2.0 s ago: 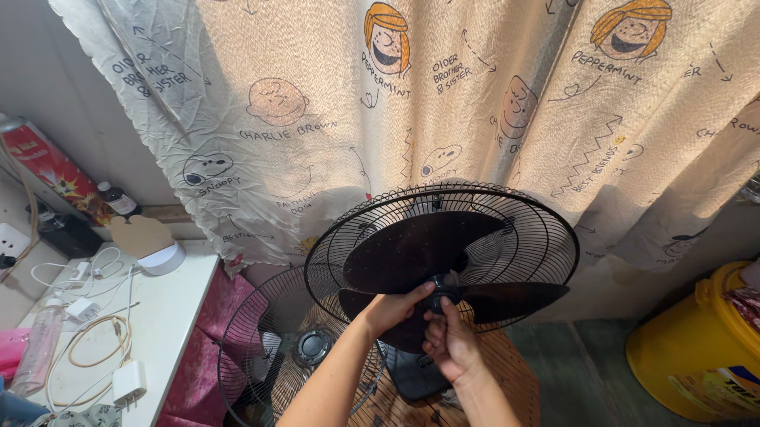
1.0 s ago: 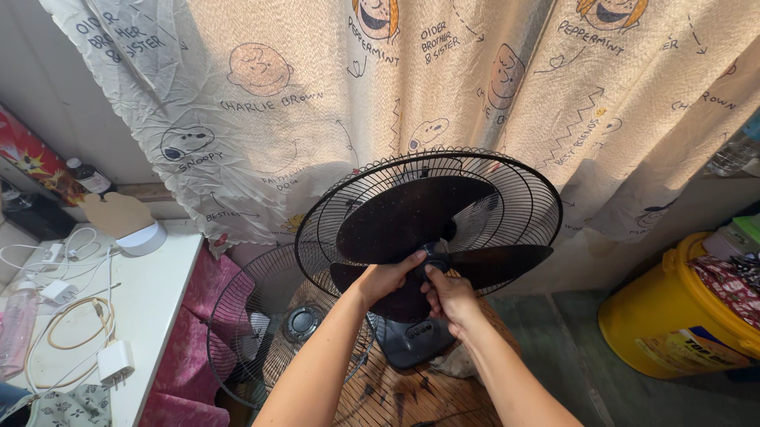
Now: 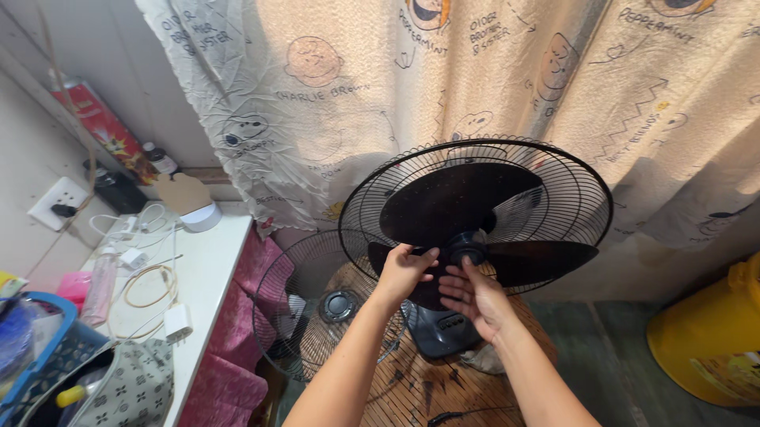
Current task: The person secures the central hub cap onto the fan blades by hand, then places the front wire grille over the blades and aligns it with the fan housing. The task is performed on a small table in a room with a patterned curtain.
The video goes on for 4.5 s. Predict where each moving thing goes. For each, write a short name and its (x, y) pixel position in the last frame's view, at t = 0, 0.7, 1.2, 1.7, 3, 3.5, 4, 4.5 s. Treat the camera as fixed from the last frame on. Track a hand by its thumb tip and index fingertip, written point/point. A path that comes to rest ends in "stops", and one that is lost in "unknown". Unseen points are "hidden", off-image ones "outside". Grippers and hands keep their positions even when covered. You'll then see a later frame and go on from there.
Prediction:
black wire front fan grille: (332, 311) (332, 311) (332, 311) (327, 311) (314, 309) (308, 313) (353, 325) (431, 334)
left hand: (437, 250)/(434, 244) (366, 289)/(362, 273) (339, 341)/(336, 319) (332, 356)/(327, 333) (311, 330)/(307, 308) (336, 320)/(337, 306) (385, 287)/(383, 278) (392, 257)/(388, 253)
right hand: (467, 260)/(449, 270) (392, 279)/(381, 279) (353, 317)/(346, 313) (341, 388)/(330, 362) (344, 364)/(327, 355) (344, 350)/(345, 347) (372, 327)/(365, 322) (451, 301)/(433, 296)

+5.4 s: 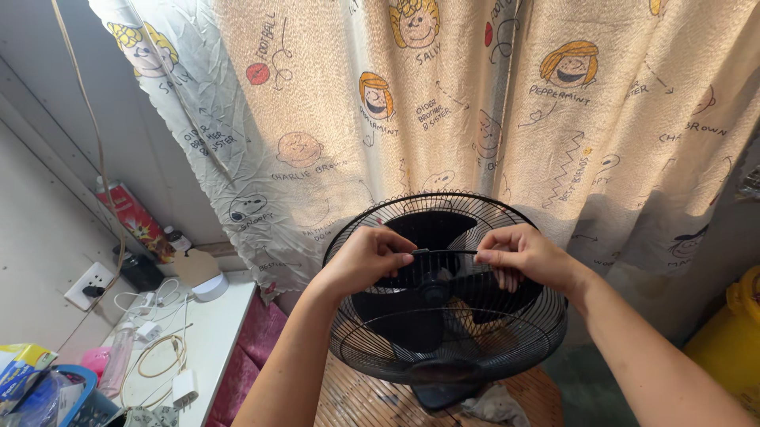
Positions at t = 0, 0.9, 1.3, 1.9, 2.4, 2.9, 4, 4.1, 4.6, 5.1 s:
black wire front fan grille: (446, 318) (447, 284) (445, 281) (445, 281) (444, 282) (441, 282) (432, 286) stops
left hand: (408, 261)/(412, 252) (410, 203)/(401, 195) (406, 198)/(400, 195) (401, 196)/(393, 197) (402, 198)/(394, 195) (401, 197)/(396, 195) (379, 203)/(380, 195) (370, 210)/(370, 201) (357, 221)/(358, 216) (359, 225)/(357, 220)
right hand: (480, 256)/(480, 263) (481, 199)/(476, 195) (475, 195)/(471, 193) (472, 192)/(472, 197) (468, 194)/(468, 196) (468, 197)/(470, 199) (412, 202)/(415, 200) (413, 202)/(416, 201) (412, 204)/(410, 200) (362, 222)/(369, 218)

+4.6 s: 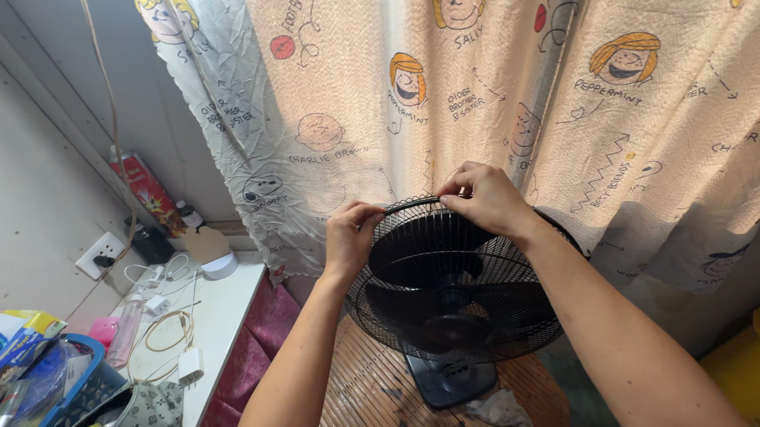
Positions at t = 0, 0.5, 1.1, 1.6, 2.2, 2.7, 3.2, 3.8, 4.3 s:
left hand: (382, 215)/(383, 209) (383, 219)/(382, 213) (364, 232)/(365, 227) (362, 235)/(364, 228) (349, 246)/(349, 241) (348, 244)/(348, 239) (345, 243)/(346, 240) (387, 216)/(384, 204) (429, 204)/(430, 198)
right hand: (442, 201)/(440, 197) (387, 216)/(394, 212) (389, 217)/(398, 215) (387, 216)/(400, 216) (386, 215)/(394, 215) (358, 229)/(365, 225) (382, 215)/(395, 212) (442, 193)/(445, 187) (522, 209)/(520, 201)

